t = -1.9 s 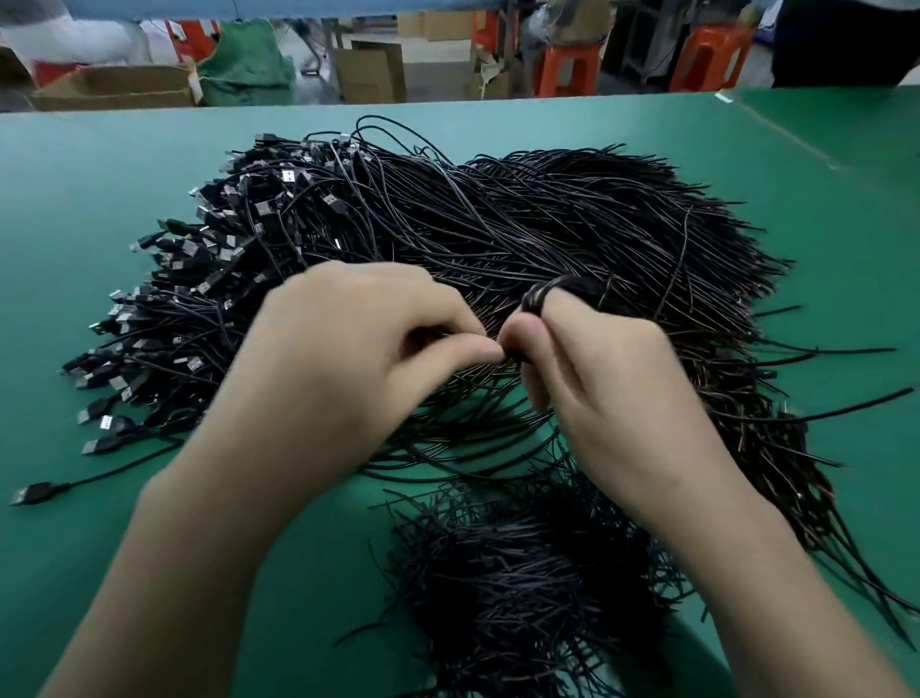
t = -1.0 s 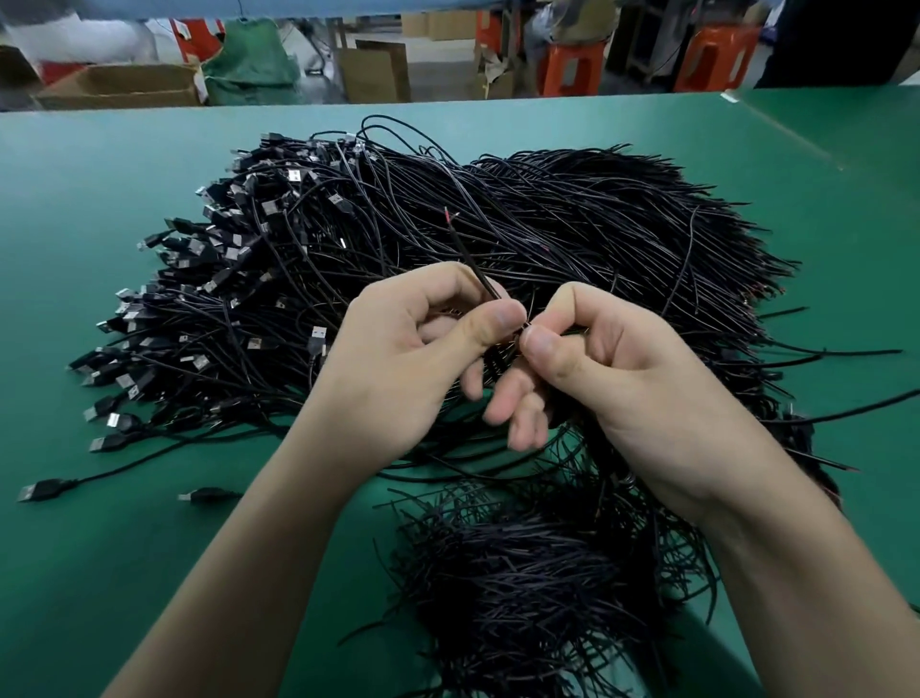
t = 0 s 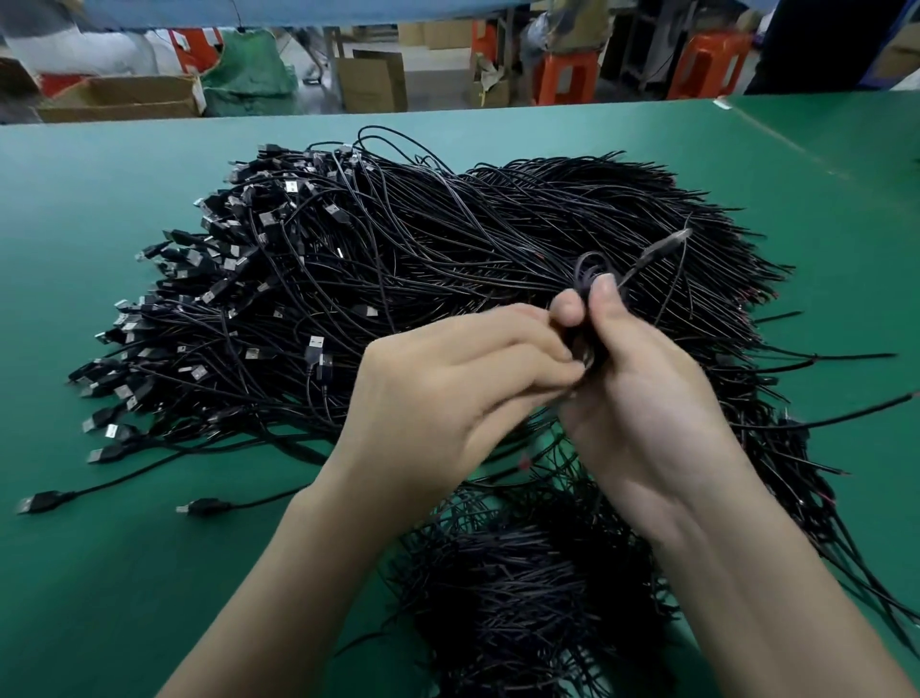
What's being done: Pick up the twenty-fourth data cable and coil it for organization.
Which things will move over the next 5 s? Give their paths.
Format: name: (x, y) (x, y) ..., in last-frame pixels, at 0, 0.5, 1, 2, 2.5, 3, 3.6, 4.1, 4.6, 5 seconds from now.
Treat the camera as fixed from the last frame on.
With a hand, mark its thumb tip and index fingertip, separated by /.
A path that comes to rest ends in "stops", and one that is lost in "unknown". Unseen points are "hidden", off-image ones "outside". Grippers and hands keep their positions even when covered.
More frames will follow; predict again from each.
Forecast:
black USB data cable: (585, 328) (527, 312) (496, 297) (565, 309) (584, 279) (531, 287) (509, 294) (513, 292) (505, 309) (505, 312)
black twist tie: hidden hidden hidden (557, 518) (468, 335) (513, 295) (509, 315) (515, 308) (533, 317) (528, 324)
left hand: (555, 373)/(553, 365) (554, 322)/(569, 346) (511, 298)/(540, 318) (558, 507)/(541, 504) (452, 328)/(455, 348) (491, 288)/(517, 304) (503, 316)/(498, 313) (502, 309)/(511, 357) (507, 321)/(543, 355) (520, 330)/(529, 300)
right hand: (601, 273)/(564, 311) (531, 336)/(525, 369) (516, 334)/(508, 372) (568, 317)/(587, 374) (590, 293)/(590, 356) (539, 298)/(536, 365) (512, 314)/(508, 380) (520, 308)/(515, 377) (514, 324)/(517, 395) (515, 330)/(512, 398)

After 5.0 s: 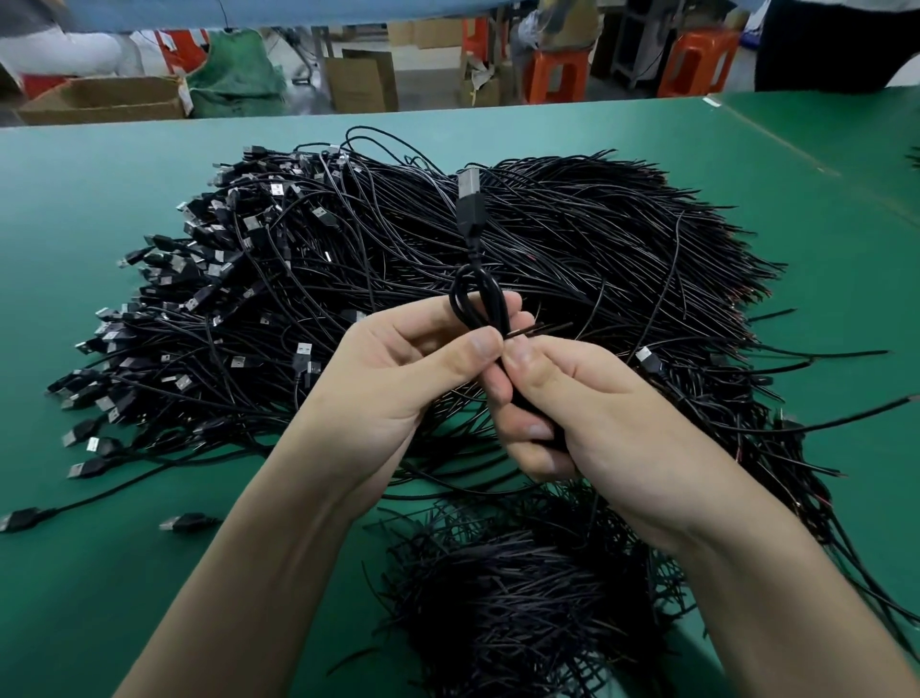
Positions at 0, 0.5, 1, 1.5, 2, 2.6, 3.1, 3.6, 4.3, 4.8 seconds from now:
black USB data cable: (493, 319) (497, 331) (491, 325) (490, 354) (491, 357) (522, 351) (525, 345) (525, 326) (519, 342) (554, 356)
black twist tie: (517, 332) (527, 343) (512, 332) (501, 358) (495, 363) (531, 326) (544, 347) (527, 340) (521, 342) hidden
left hand: (509, 338)/(518, 308) (508, 341)/(526, 364) (490, 335)/(522, 346) (497, 361)/(524, 383) (487, 373)/(508, 389) (513, 342)/(530, 327) (500, 363)/(540, 316) (510, 367)/(515, 283) (521, 370)/(486, 265) (501, 349)/(528, 336)
right hand: (504, 338)/(502, 409) (503, 347)/(500, 421) (504, 359)/(496, 408) (506, 353)/(510, 347) (501, 363)/(509, 366) (538, 330)/(541, 339) (537, 349)/(547, 343) (523, 343)/(528, 346) (530, 337)/(540, 348) (544, 361)/(564, 362)

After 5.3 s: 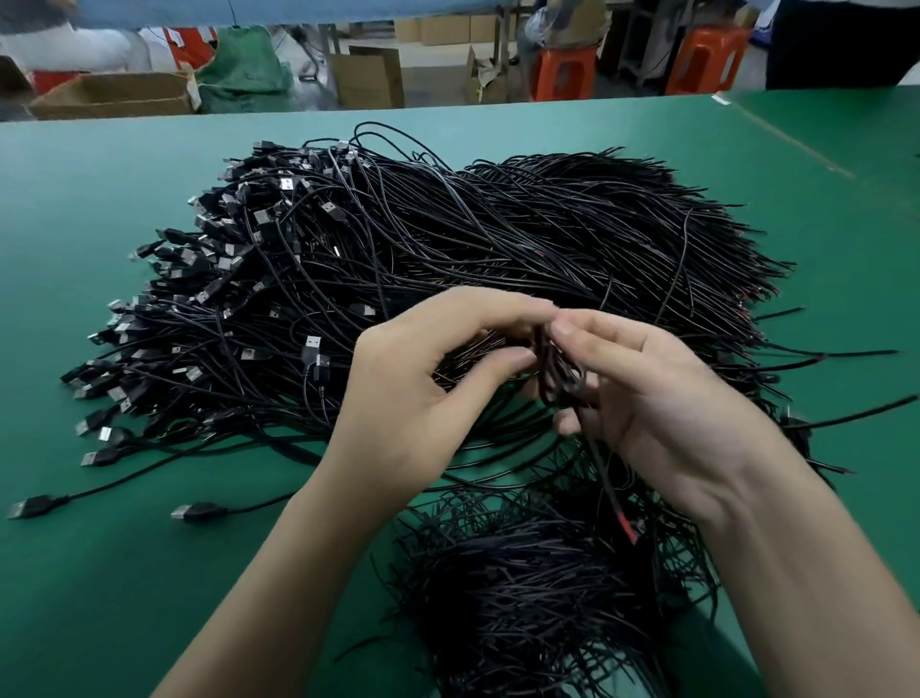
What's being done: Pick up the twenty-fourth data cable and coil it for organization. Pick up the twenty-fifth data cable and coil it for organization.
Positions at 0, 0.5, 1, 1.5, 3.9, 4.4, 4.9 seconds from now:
black USB data cable: (558, 371) (693, 410) hidden hidden hidden hidden hidden
black USB data cable: hidden (315, 366) (308, 369) (302, 316) (475, 347) (595, 281) (579, 286)
left hand: (510, 351)/(538, 316) (336, 346)/(323, 334) (319, 347)/(307, 336) (319, 312)/(301, 307) (392, 239)/(409, 294) (531, 366)/(532, 396) (498, 310)/(550, 312)
right hand: (547, 326)/(519, 336) (691, 362)/(696, 374) (603, 383)/(613, 327) (473, 418)/(465, 379) (536, 383)/(604, 486) (579, 283)/(537, 330) (641, 257)/(650, 336)

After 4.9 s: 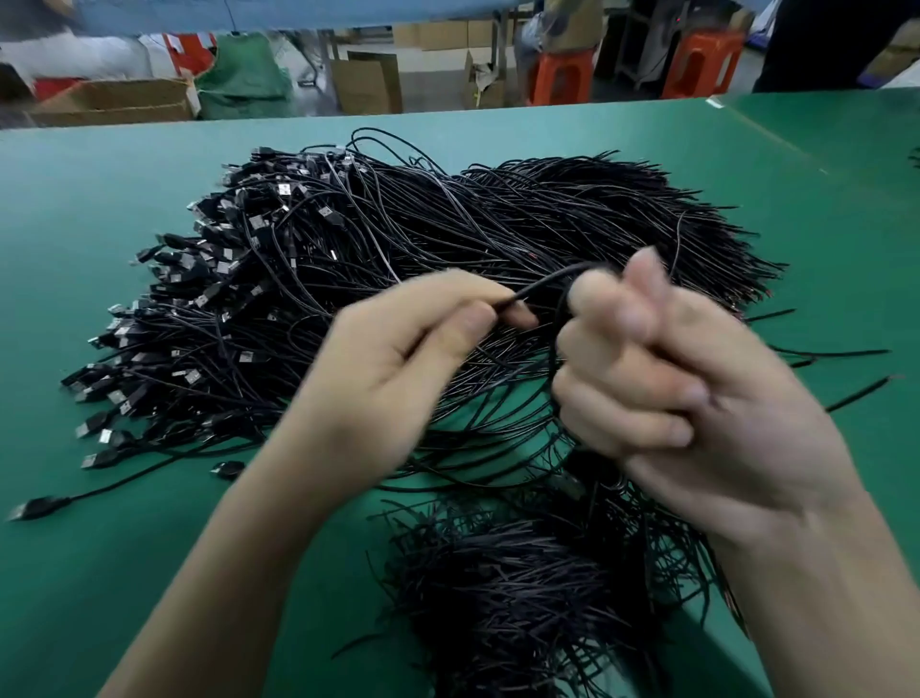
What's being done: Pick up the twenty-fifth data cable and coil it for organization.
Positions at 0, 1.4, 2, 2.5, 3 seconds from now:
black USB data cable: (563, 288) (527, 321) (510, 359) (488, 359) (541, 342)
left hand: (488, 312)/(537, 314) (509, 357)/(488, 370) (494, 341)/(506, 345) (499, 332)/(515, 331) (520, 343)/(534, 332)
right hand: (622, 260)/(629, 336) (509, 326)/(517, 388) (500, 368)/(467, 419) (510, 348)/(504, 353) (558, 269)/(455, 354)

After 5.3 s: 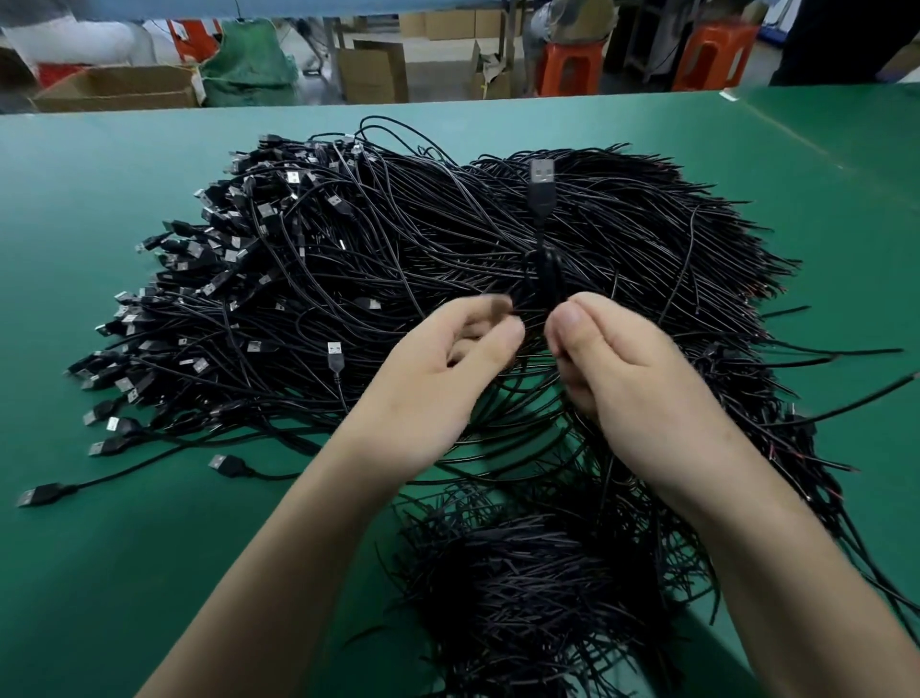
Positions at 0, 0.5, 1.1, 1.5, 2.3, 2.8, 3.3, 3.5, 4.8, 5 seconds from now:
black USB data cable: (549, 285) (556, 294) (563, 287) (545, 287) (532, 311) (523, 325) (526, 326) (526, 331) (519, 331) (513, 339)
black twist tie: hidden (563, 515) (508, 453) (492, 311) (507, 320) (522, 336) (540, 333) (535, 334) (538, 316) (529, 324)
left hand: (520, 330)/(529, 316) (572, 510)/(562, 503) (501, 448)/(517, 449) (474, 322)/(498, 304) (526, 325)/(526, 361) (534, 329)/(536, 364) (540, 335)/(552, 379) (520, 340)/(529, 398) (524, 321)/(541, 363) (515, 325)/(550, 337)
right hand: (557, 300)/(552, 356) (561, 311)/(564, 372) (573, 303)/(574, 363) (552, 304)/(551, 366) (538, 313)/(535, 376) (534, 330)/(528, 407) (533, 337)/(539, 410) (526, 340)/(539, 407) (523, 335)/(516, 396) (541, 333)/(545, 312)

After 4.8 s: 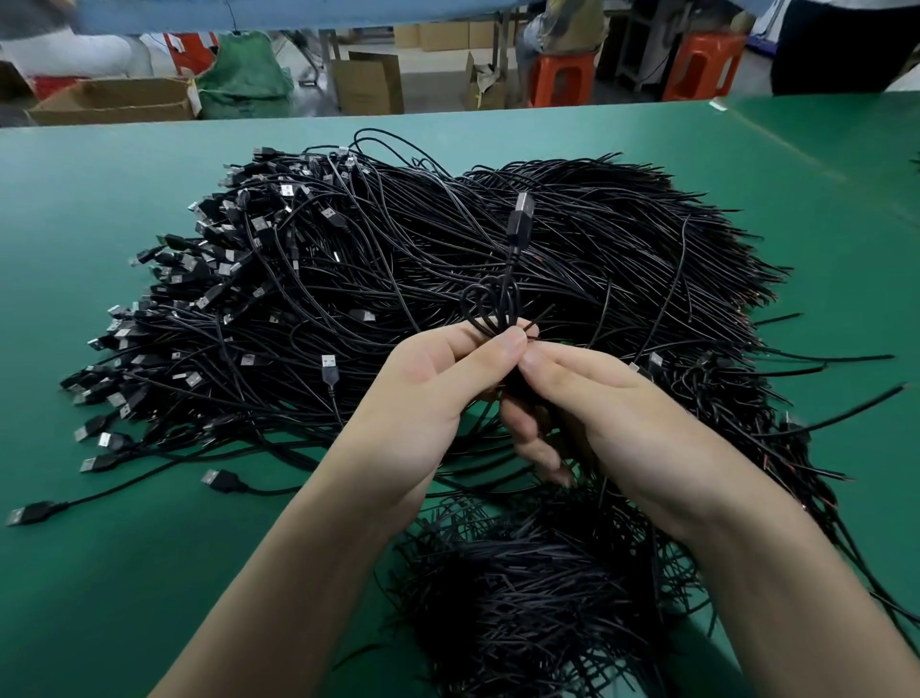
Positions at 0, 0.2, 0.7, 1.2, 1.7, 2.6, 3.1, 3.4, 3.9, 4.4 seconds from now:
black USB data cable: (510, 345) (505, 352) (516, 340) (526, 340) (548, 354) (529, 352) (527, 352) (536, 383) (585, 384) (669, 416)
left hand: (515, 335)/(533, 376) (506, 339)/(542, 350) (524, 349)/(546, 337) (522, 341)/(530, 318) (509, 348)/(546, 326) (485, 347)/(534, 323) (499, 355)/(526, 316) (497, 346)/(535, 333) (477, 351)/(514, 350) (471, 363)/(507, 364)
right hand: (514, 350)/(508, 411) (531, 347)/(536, 326) (538, 325)/(543, 336) (543, 324)/(543, 337) (565, 316)/(559, 333) (530, 340)/(537, 350) (518, 354)/(518, 363) (519, 353)/(520, 357) (566, 366)/(580, 356) (625, 406)/(650, 394)

